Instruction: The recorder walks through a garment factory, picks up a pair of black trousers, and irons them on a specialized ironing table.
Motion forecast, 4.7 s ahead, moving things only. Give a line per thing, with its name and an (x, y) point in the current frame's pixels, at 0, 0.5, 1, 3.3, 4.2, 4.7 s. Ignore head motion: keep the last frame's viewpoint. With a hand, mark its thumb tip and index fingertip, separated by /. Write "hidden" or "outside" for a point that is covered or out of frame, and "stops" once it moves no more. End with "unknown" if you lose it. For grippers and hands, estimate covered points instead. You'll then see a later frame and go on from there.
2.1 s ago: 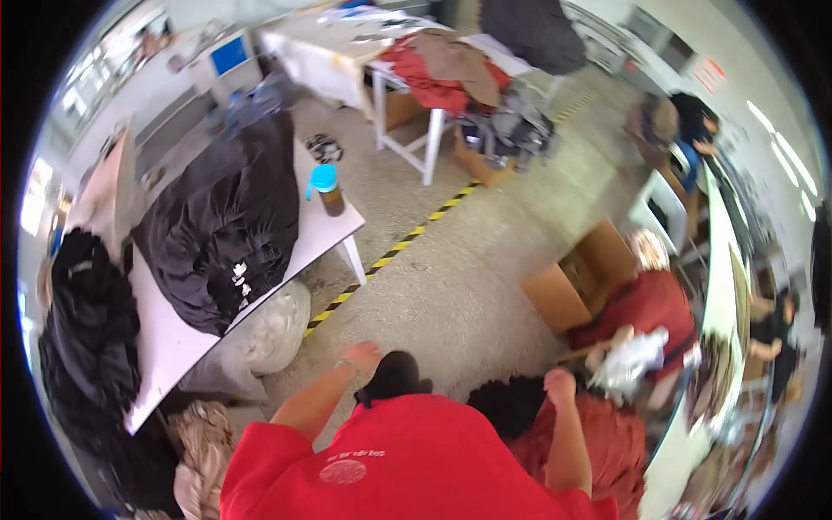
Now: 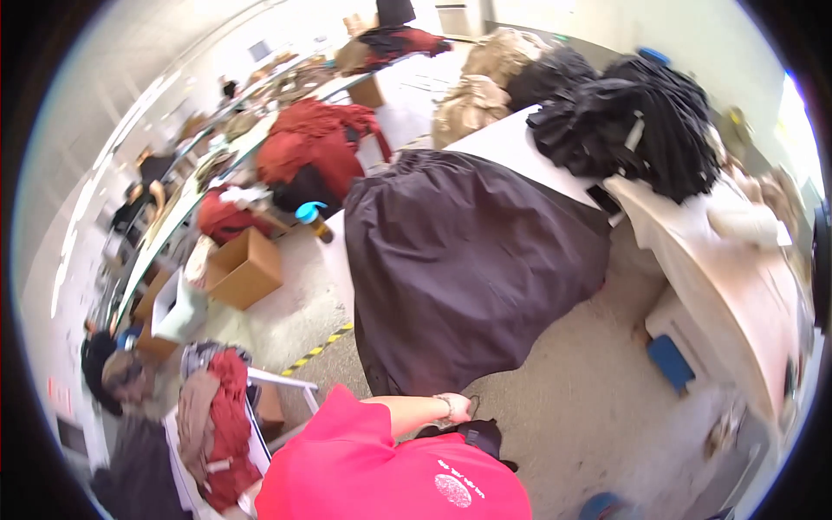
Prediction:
cream padded sleeve board: (744, 224) (744, 224) (744, 212) (747, 238) (756, 233) (747, 193)
left hand: (468, 422)/(462, 413) (591, 360)/(586, 358) (686, 223)/(675, 218) (653, 239)/(638, 230) stops
right hand: outside (685, 433)/(689, 426) (634, 485)/(635, 485) (754, 252)/(751, 252) (768, 227)/(771, 243) (741, 182)/(753, 208)

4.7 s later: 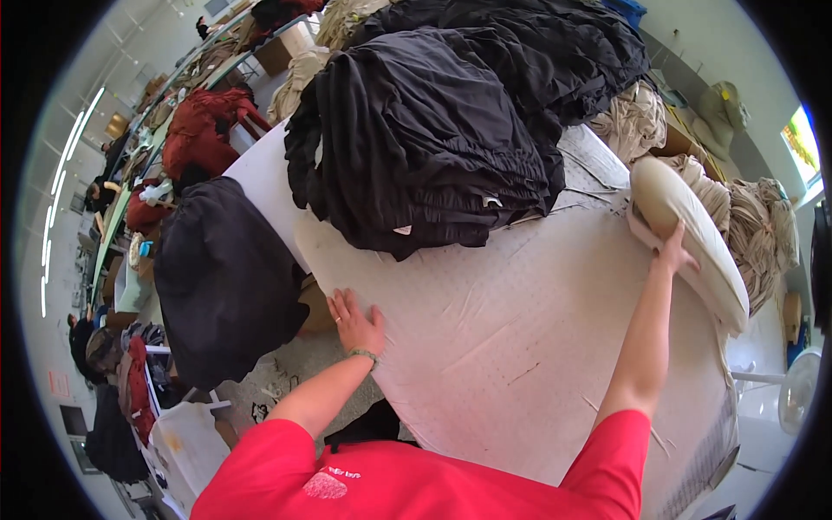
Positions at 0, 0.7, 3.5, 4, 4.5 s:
cream padded sleeve board: (689, 240) (654, 277) stops
black trousers: (416, 130) (416, 116) (650, 472) (615, 438) (683, 338)
left hand: (373, 310)/(345, 293) (387, 304)/(360, 286) (740, 449)/(775, 441) (520, 501)/(572, 485) (615, 395)/(624, 388)
right hand: (676, 219)/(693, 270) (482, 94)/(486, 85) unknown

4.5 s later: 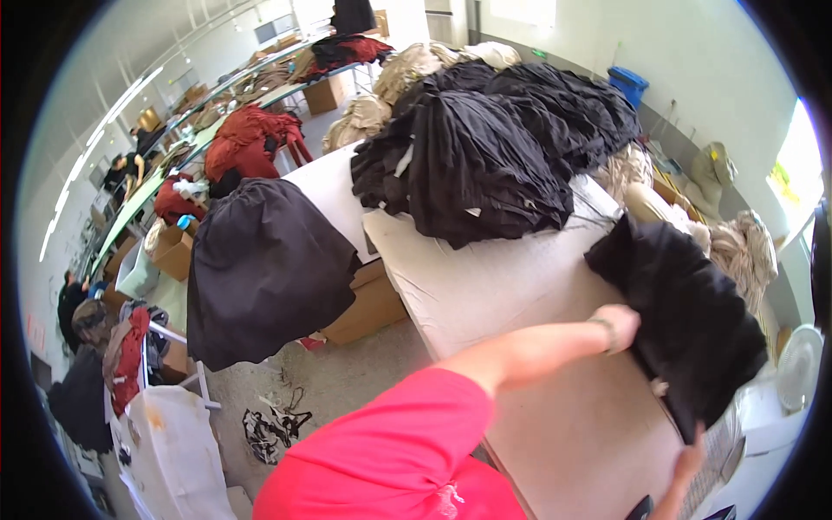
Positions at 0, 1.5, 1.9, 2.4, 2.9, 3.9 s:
black trousers: (682, 318) (616, 437) (612, 435) (604, 424) (610, 436) (607, 439)
steam iron with wooden handle: (645, 510) (645, 510) (645, 515) (621, 459) (634, 473) (648, 492)
left hand: (638, 348)/(643, 346) (575, 466)/(564, 471) (579, 469)/(569, 479) (575, 475)/(566, 484) (572, 473)/(562, 481) (579, 474)/(572, 484)
right hand: (694, 474)/(703, 454) outside outside (625, 460)/(627, 457) (620, 494)/(624, 489) (633, 496)/(643, 492)

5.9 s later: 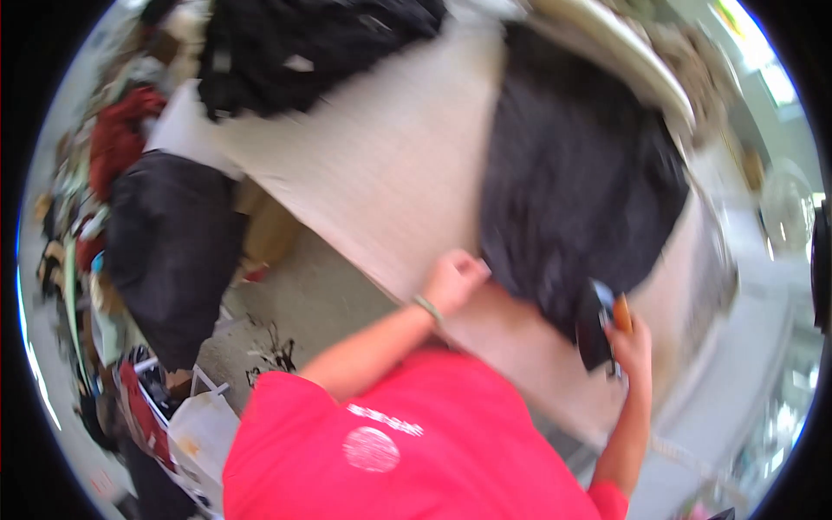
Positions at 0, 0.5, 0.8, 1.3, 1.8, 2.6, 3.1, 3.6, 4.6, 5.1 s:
black trousers: (572, 175) (578, 225) (571, 217) (592, 213) (578, 245) (656, 254) (544, 237) (619, 310) (565, 272) (647, 313)
steam iron with wooden handle: (603, 325) (487, 279) (563, 254) (514, 237) (587, 337) (662, 370) stops
left hand: (482, 267)/(475, 272) (425, 285)/(425, 284) (490, 278)/(489, 295) (484, 286)/(485, 296) (448, 262)/(449, 269) (458, 321)/(462, 283) (170, 289)/(185, 266) (256, 97)/(282, 100) (263, 157)/(273, 157) unknown
right hand: (608, 326)/(620, 312) (497, 281)/(500, 275) (571, 266)/(575, 263) (526, 241)/(528, 239) (597, 347)/(601, 343) (678, 341)/(688, 337) (600, 243)/(597, 248) (733, 421)/(743, 423) (619, 341)/(618, 342) (716, 428)/(716, 415)

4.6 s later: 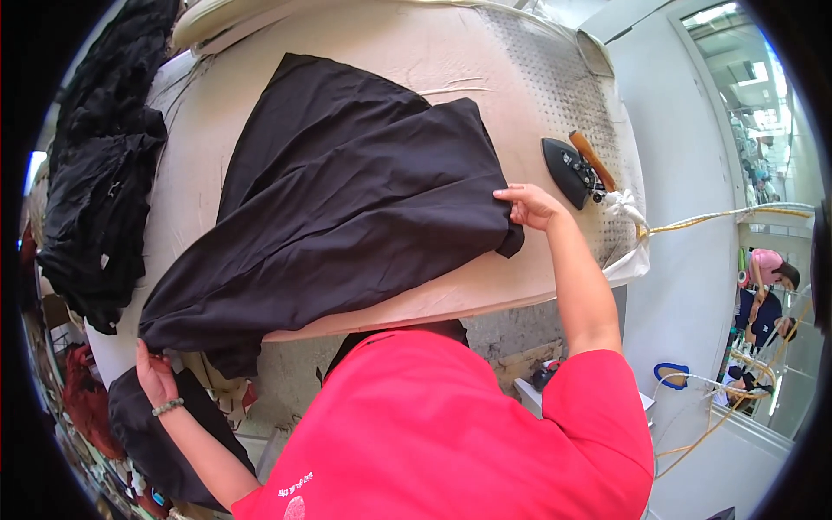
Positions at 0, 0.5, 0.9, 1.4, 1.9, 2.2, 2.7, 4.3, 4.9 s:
black trousers: (345, 208) (390, 207) (463, 387) (388, 0) (368, 184) (361, 203) (361, 203) (336, 209) (326, 221)
right hand: (497, 193)/(499, 194) (673, 182)/(659, 169) (750, 330)/(742, 319) (670, 63)/(670, 75) (562, 214)/(560, 225) (554, 215)/(552, 221) (545, 224)/(543, 226) (416, 214)/(414, 208) (255, 309)/(243, 287)

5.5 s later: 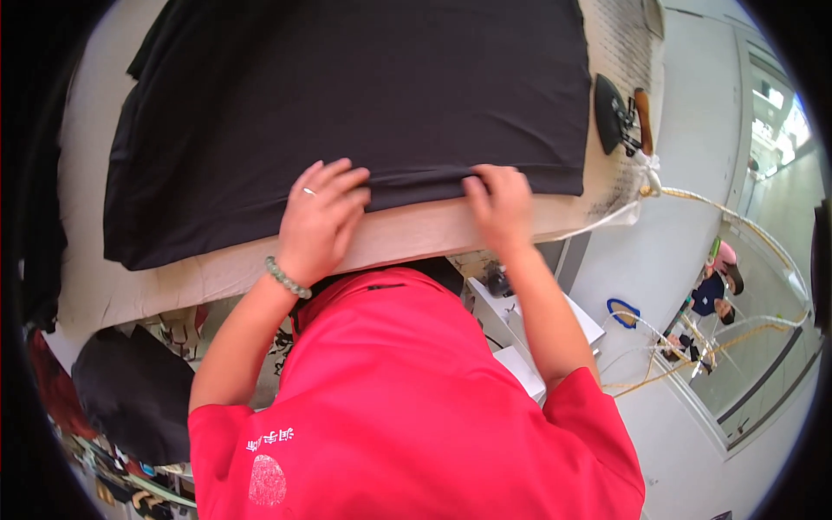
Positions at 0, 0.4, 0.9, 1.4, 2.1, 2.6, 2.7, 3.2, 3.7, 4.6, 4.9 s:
black trousers: (358, 110) (387, 97) (434, 109) (455, 108) (444, 114) (408, 112) (414, 110) (439, 120) stops
steam iron with wooden handle: (620, 117) (620, 117) (620, 117) (620, 117) (620, 117) (620, 117) (620, 117) (620, 117) (609, 105) (595, 167) (546, 161)
left hand: (365, 223)/(374, 213) (317, 165)/(347, 144) (560, 188)/(576, 161) (523, 184)/(546, 157) (342, 185)/(328, 172) (422, 162)/(418, 162) (425, 171)/(425, 165) (505, 191)/(515, 152) (537, 191)/(545, 151) (492, 208)/(491, 193) (459, 212)/(451, 195)
right hand: (474, 187)/(483, 174) (574, 186)/(569, 185) (572, 181)/(570, 182) (571, 160)/(569, 159) (543, 179)/(547, 159) (444, 161)/(445, 156) (446, 169)/(447, 160) (622, 133)/(645, 116) (627, 111)/(629, 112) (608, 173)/(611, 153) (565, 168)/(565, 150)

